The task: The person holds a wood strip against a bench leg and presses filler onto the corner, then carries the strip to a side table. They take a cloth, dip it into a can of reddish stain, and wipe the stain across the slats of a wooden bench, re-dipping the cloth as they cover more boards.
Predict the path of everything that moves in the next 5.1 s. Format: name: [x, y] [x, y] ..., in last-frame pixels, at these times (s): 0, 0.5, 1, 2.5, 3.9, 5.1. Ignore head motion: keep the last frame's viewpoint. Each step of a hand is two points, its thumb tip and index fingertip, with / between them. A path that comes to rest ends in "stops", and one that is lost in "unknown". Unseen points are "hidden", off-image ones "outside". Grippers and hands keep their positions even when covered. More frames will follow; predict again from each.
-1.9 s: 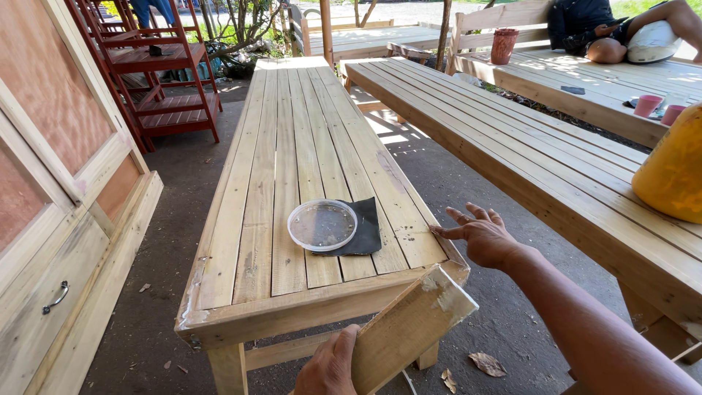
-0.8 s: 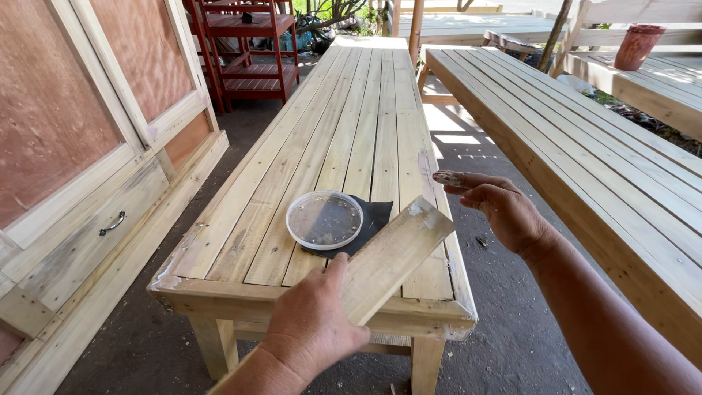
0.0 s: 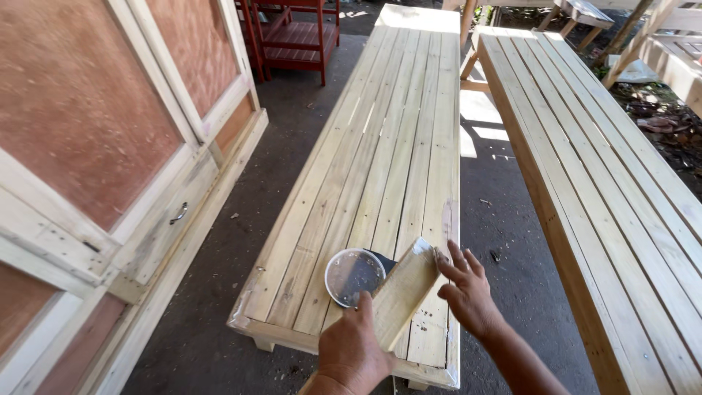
wood strip with filler on its end: [389, 313] [356, 362] outside [157, 307] [170, 311] [165, 318]
left hand: [390, 353]/[361, 290] outside/[318, 333] outside/[146, 351] [164, 333]/[131, 293] [179, 337]/[147, 299] [174, 348]/[143, 311]
right hand: [443, 290]/[437, 256] [426, 304]/[423, 260] [305, 302]/[309, 249] [281, 291]/[259, 271] [274, 304]/[252, 278] [278, 290]/[259, 264]

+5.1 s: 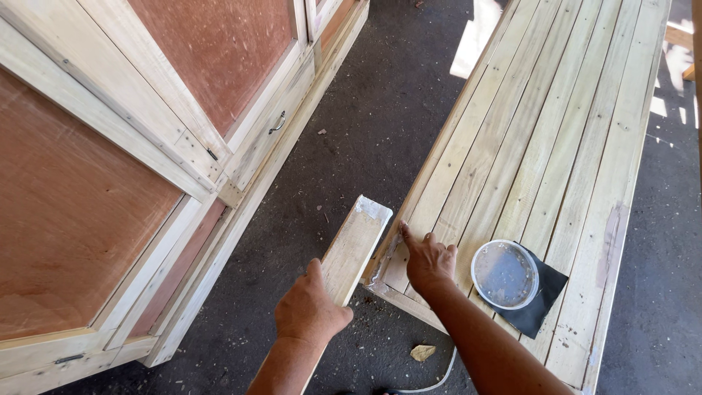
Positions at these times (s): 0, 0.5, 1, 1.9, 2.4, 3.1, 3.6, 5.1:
wood strip with filler on its end: [335, 274] [346, 264] [360, 261] [408, 302] [445, 340] outside [699, 334] outside
left hand: [348, 309]/[310, 260] [355, 298]/[320, 253] [365, 300]/[334, 246] [403, 365]/[392, 243] outside/[427, 267] outside outside/[679, 246] outside
right hand: [421, 258]/[401, 223] [422, 279]/[396, 244] [409, 294]/[388, 260] [565, 292]/[557, 258] [617, 355]/[588, 305] outside/[695, 384] [699, 383]/[668, 354] outside

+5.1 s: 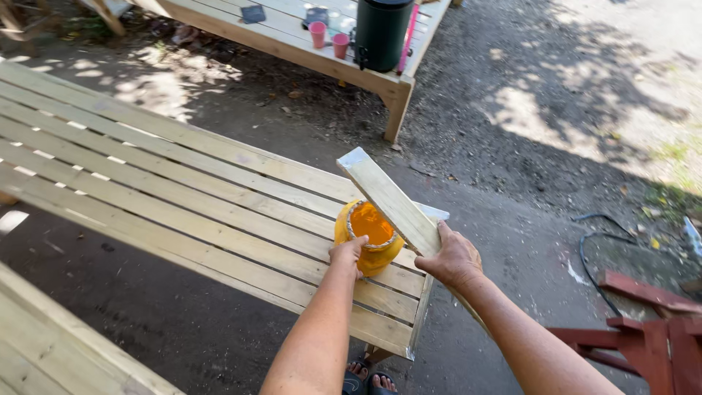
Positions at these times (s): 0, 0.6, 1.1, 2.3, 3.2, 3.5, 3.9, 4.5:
wood strip with filler on its end: [422, 236] [433, 243] [471, 267] outside outside outside outside outside
yellow plastic jar: [369, 237] [365, 239] [379, 240] outside outside outside stops
left hand: [367, 237]/[345, 249] [363, 245]/[339, 245] [369, 251]/[353, 243] outside outside outside outside [492, 369]/[491, 389]
right hand: [419, 262]/[443, 221] [429, 268]/[459, 228] [460, 289]/[496, 251] outside outside outside outside outside

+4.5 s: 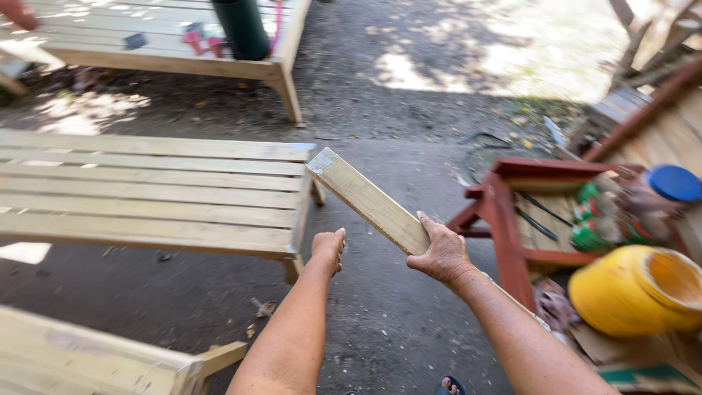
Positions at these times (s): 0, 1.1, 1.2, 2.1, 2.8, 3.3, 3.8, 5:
wood strip with filler on its end: [408, 234] [157, 299] [140, 312] [116, 343] [124, 322] [167, 268] [340, 219] [697, 272]
round clear plastic lid: hidden outside outside outside outside [160, 344] [293, 258] [621, 277]
dark sandpaper sheet: hidden outside outside outside outside [147, 317] [286, 226] [685, 258]
left hand: [343, 232]/[340, 244] [145, 350]/[124, 372] [141, 366]/[110, 393] outside/[99, 389] outside [156, 324]/[158, 308] [285, 237]/[291, 210] [614, 255]/[643, 256]
right hand: [412, 260]/[423, 210] [177, 313]/[161, 274] [160, 327]/[144, 286] [134, 355]/[125, 316] [142, 339]/[137, 297] [182, 294]/[186, 248] [343, 254]/[362, 201] [675, 295]/outside

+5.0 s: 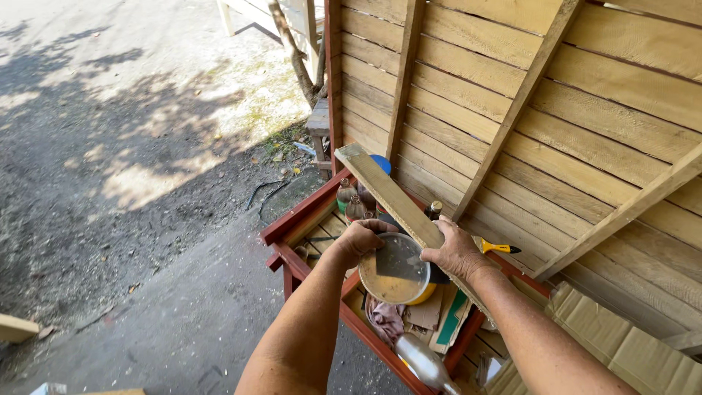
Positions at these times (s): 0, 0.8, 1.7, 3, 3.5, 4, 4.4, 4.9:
wood strip with filler on its end: [421, 228] [466, 205] [456, 210] [422, 241] [407, 250] [393, 236] [393, 236] hidden
round clear plastic lid: [394, 268] [385, 193] [424, 234] [419, 245] [416, 235] [416, 235] [416, 235] hidden
dark sandpaper sheet: [397, 259] [449, 204] [464, 220] [464, 220] [464, 220] [464, 220] hidden hidden
left hand: [381, 248]/[395, 234] [371, 208]/[372, 193] [428, 288]/[398, 231] [404, 270]/[375, 247] [393, 272]/[392, 269] [354, 248]/[317, 239] [233, 281]/[189, 280] [82, 330]/[21, 347]
right hand: [424, 255]/[433, 224] [458, 223]/[471, 207] [456, 236]/[466, 214] [431, 265]/[436, 235] [417, 274]/[419, 224] [355, 246]/[351, 229] [234, 269]/[231, 252] [64, 312]/[81, 304]

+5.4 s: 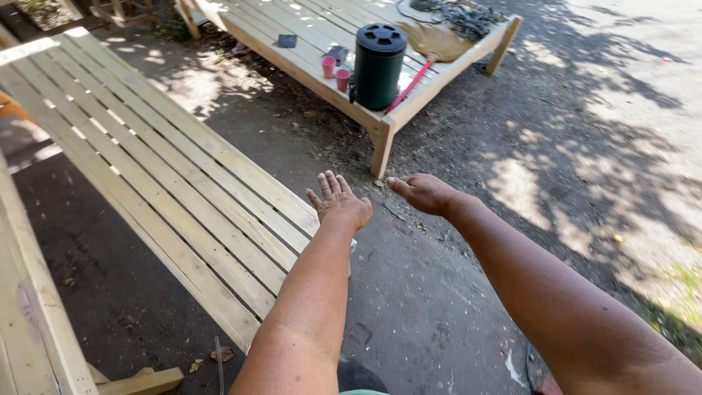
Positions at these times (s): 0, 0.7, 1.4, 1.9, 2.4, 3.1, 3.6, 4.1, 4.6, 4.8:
left hand: [361, 199]/[337, 173] [318, 97]/[288, 89] [255, 72]/[231, 57] [210, 20]/[189, 5] outside outside outside outside outside outside
right hand: [389, 181]/[395, 187] [324, 83]/[325, 94] [264, 36]/[261, 43] outside/[223, 2] outside outside outside outside outside outside

